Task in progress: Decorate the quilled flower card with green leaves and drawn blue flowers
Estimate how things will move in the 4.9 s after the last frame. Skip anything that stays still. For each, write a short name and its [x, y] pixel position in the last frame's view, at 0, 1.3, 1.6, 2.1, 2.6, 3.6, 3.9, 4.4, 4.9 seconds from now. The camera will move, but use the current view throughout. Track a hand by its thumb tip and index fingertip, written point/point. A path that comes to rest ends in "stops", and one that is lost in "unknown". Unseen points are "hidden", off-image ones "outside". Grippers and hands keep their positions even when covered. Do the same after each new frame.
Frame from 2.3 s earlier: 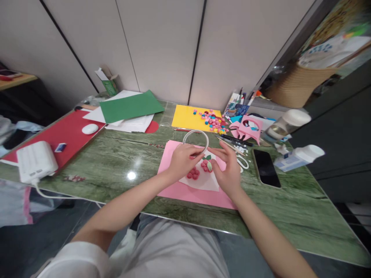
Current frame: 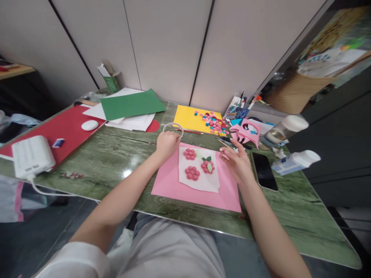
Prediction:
light green paper leaf: [209, 168] [211, 167] [212, 165] [210, 160] [209, 162] [211, 156] stops
left hand: [180, 139]/[180, 140] [176, 140]/[178, 138] [177, 140]/[178, 138] [204, 158]/[204, 157] [203, 157]/[202, 158] [209, 156]/[209, 158] stops
right hand: [225, 152]/[231, 141] [214, 169]/[210, 148] [214, 165]/[214, 144] [216, 162]/[227, 136] [214, 163]/[222, 139] [218, 160]/[223, 145] [217, 160]/[221, 147] [218, 161]/[220, 148] [217, 161]/[219, 149]

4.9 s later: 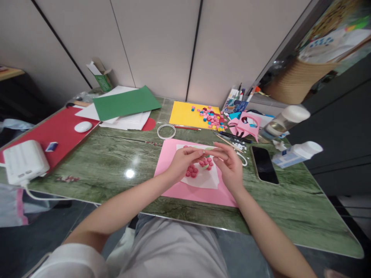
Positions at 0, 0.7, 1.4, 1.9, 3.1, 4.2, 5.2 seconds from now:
light green paper leaf: [207, 150] [207, 151] [206, 151] [205, 153] [206, 155] [206, 168] [205, 157]
left hand: [205, 152]/[206, 154] [204, 153]/[205, 154] [205, 154]/[205, 155] [203, 155]/[204, 157] [204, 155]/[204, 159] [210, 162]/[207, 165] [203, 156]/[203, 147]
right hand: [214, 157]/[215, 145] [215, 159]/[214, 144] [214, 160]/[213, 145] [215, 161]/[212, 147] [213, 156]/[220, 141] [209, 164]/[207, 148] [210, 158]/[217, 138]

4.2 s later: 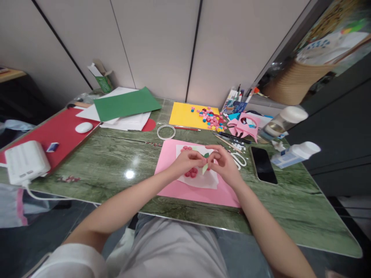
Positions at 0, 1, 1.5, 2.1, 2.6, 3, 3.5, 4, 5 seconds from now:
light green paper leaf: [205, 168] [204, 157] [208, 159] [209, 162] [205, 153] [206, 154] [205, 154] [205, 154] [200, 154]
left hand: [209, 162]/[206, 165] [202, 156]/[202, 147] [205, 158]/[204, 156] [207, 163]/[206, 160] [203, 157]/[201, 154] stops
right hand: [208, 164]/[206, 148] [209, 158]/[216, 139] [214, 157]/[221, 135] [216, 158]/[221, 135] [216, 161]/[212, 158] [211, 161]/[205, 157] [213, 162]/[206, 156] [213, 162]/[205, 156] [210, 161]/[203, 157]

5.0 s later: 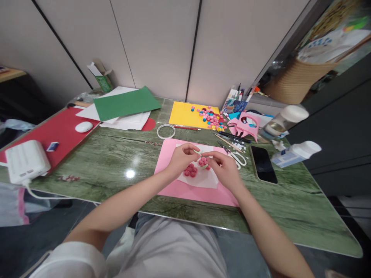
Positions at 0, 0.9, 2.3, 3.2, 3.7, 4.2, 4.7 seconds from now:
light green paper leaf: [199, 153] [204, 153] [208, 154] [206, 157] stops
left hand: [200, 157]/[199, 152] [200, 157]/[199, 151] [207, 158]/[204, 154] [205, 157]/[203, 159] stops
right hand: [210, 160]/[202, 156] [210, 154]/[207, 151] [209, 156]/[211, 158] [207, 159]/[208, 159] [208, 159]/[207, 158] stops

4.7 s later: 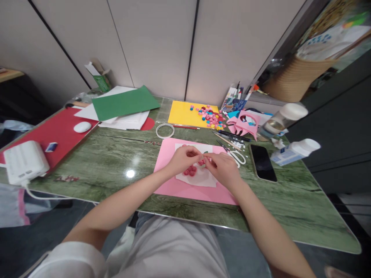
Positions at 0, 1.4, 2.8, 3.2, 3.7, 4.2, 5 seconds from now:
right hand: [207, 159]/[204, 157] [244, 145]/[241, 142] [200, 156]/[201, 158] [205, 155]/[205, 157] [208, 156]/[207, 157] stops

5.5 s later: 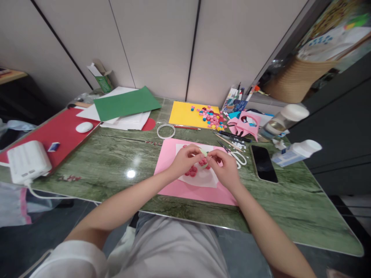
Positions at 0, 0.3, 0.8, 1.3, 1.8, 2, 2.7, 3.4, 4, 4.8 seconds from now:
light green paper leaf: [205, 154] [204, 153] [200, 153] [200, 155] [204, 160] [204, 159] [206, 155] [221, 167] [207, 157] [205, 154]
white card with pink quilled flowers: [197, 166] [197, 166] [197, 166] [197, 166] [197, 166] [197, 166] [197, 166] [196, 165] [189, 162] [187, 164]
left hand: [205, 156]/[203, 159] [204, 156]/[202, 158] [200, 153]/[195, 154] [200, 156]/[195, 155] [205, 161]/[202, 162] [204, 161]/[202, 163] [188, 160]/[190, 160] [181, 180]/[189, 169] [176, 185]/[187, 176] [187, 181]/[196, 180]
right hand: [209, 159]/[208, 160] [209, 159]/[208, 162] [232, 147]/[231, 148] [247, 145]/[244, 143] [210, 159]/[208, 158] [210, 161]/[207, 160] [209, 154]/[210, 156] [223, 167]/[223, 169] [209, 158]/[210, 160] [209, 152]/[210, 155]

